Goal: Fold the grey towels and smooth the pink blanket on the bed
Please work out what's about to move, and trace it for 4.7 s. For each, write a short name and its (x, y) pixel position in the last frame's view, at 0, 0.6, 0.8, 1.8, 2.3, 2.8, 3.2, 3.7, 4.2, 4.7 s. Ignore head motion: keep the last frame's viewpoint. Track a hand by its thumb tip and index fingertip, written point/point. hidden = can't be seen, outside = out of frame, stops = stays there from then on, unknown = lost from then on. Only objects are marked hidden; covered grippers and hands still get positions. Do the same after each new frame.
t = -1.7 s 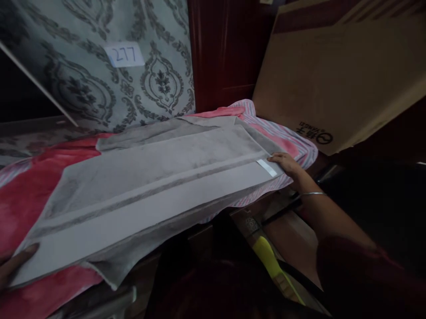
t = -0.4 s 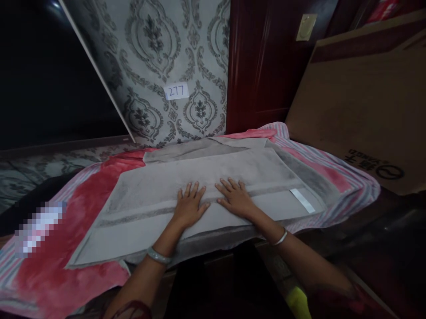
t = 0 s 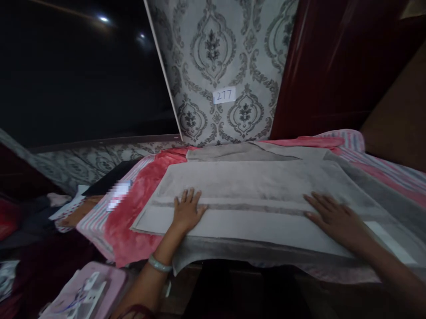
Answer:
left hand: (206, 206)/(200, 192) (200, 175)/(198, 166) (207, 174)/(205, 167) unknown
right hand: (304, 214)/(300, 195) (290, 174)/(290, 165) (277, 179)/(276, 170) (294, 166)/(294, 159) (310, 161)/(313, 156) (289, 181)/(289, 170) (282, 197)/(281, 184) (285, 198)/(283, 186) (273, 236)/(265, 217) (273, 235)/(261, 224)

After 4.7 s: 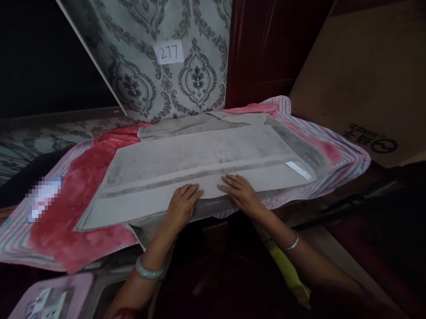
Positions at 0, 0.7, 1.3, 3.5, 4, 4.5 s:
grey towel with stripe and white label: (200, 163) (200, 163) (200, 163) (214, 162) (225, 161) (219, 164)
left hand: (193, 198)/(202, 192) (198, 183)/(196, 168) (200, 186)/(199, 171) (159, 148)/(168, 143) (202, 170)/(208, 165) unknown
right hand: (227, 193)/(218, 187) (214, 178)/(211, 162) (244, 162)/(245, 151) (269, 156)/(268, 150) (206, 157)/(205, 151) (194, 153)/(191, 143)

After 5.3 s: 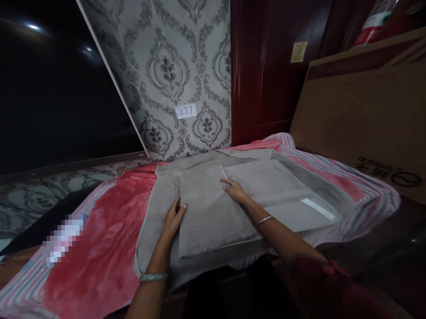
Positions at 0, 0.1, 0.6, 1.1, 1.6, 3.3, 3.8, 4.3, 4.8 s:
left hand: (185, 204)/(181, 197) (186, 204)/(182, 197) (184, 206)/(185, 198) (190, 209)/(187, 197) (191, 210)/(187, 198) (185, 177)/(184, 174) (188, 179)/(184, 175) stops
right hand: (224, 188)/(219, 179) (225, 187)/(219, 177) (230, 186)/(223, 177) (233, 187)/(226, 178) (231, 188)/(229, 178) (229, 172)/(228, 164) stops

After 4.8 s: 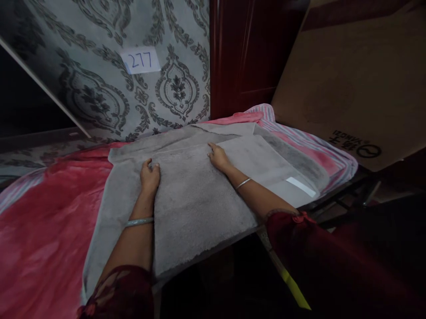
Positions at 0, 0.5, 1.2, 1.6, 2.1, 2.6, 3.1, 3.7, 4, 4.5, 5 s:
left hand: (157, 165)/(151, 159) (184, 174)/(184, 163) (181, 174)/(183, 163) (207, 241)/(216, 210) (207, 245)/(221, 221) (209, 244)/(223, 223) (173, 194)/(182, 183) (212, 162)/(211, 152) (212, 163)/(211, 152) (212, 160)/(210, 151) (215, 193)/(216, 178)
right hand: (209, 153)/(207, 142) (189, 174)/(188, 162) (221, 254)/(197, 236) (177, 171)/(170, 162) (172, 175)/(165, 165) (164, 178)/(157, 168) (179, 287)/(151, 266) (214, 239)/(199, 212) (220, 246)/(204, 218) (255, 243)/(242, 219) (297, 170)/(295, 164)

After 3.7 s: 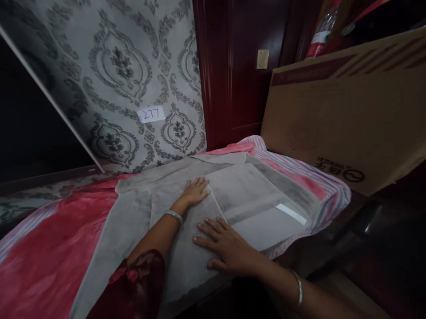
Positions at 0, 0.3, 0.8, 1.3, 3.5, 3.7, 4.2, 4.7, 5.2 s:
grey towel with stripe and white label: (218, 217) (218, 217) (218, 217) (219, 208) (200, 218) (198, 223) stops
left hand: (209, 191)/(208, 181) (209, 191)/(208, 181) (208, 189)/(207, 180) (210, 221)/(211, 206) (171, 192)/(170, 183) (171, 198)/(170, 189) (168, 231)/(170, 210) (166, 246)/(161, 219) (186, 213)/(189, 201)
right hand: (206, 272)/(193, 241) (212, 281)/(197, 248) (246, 277)/(233, 249) (290, 197)/(289, 191) (234, 216)/(228, 207) (235, 220)/(230, 211) (229, 226)/(228, 207) (192, 252)/(183, 228) (175, 287)/(158, 260)

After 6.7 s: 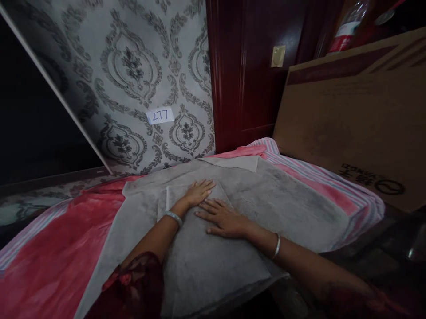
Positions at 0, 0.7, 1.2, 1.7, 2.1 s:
left hand: (210, 190)/(215, 184) (211, 192)/(216, 185) (186, 207)/(190, 195) (182, 212)/(187, 201) (181, 211)/(185, 199)
right hand: (204, 233)/(195, 213) outside/(197, 302) (187, 275)/(174, 252) outside/(160, 299) outside

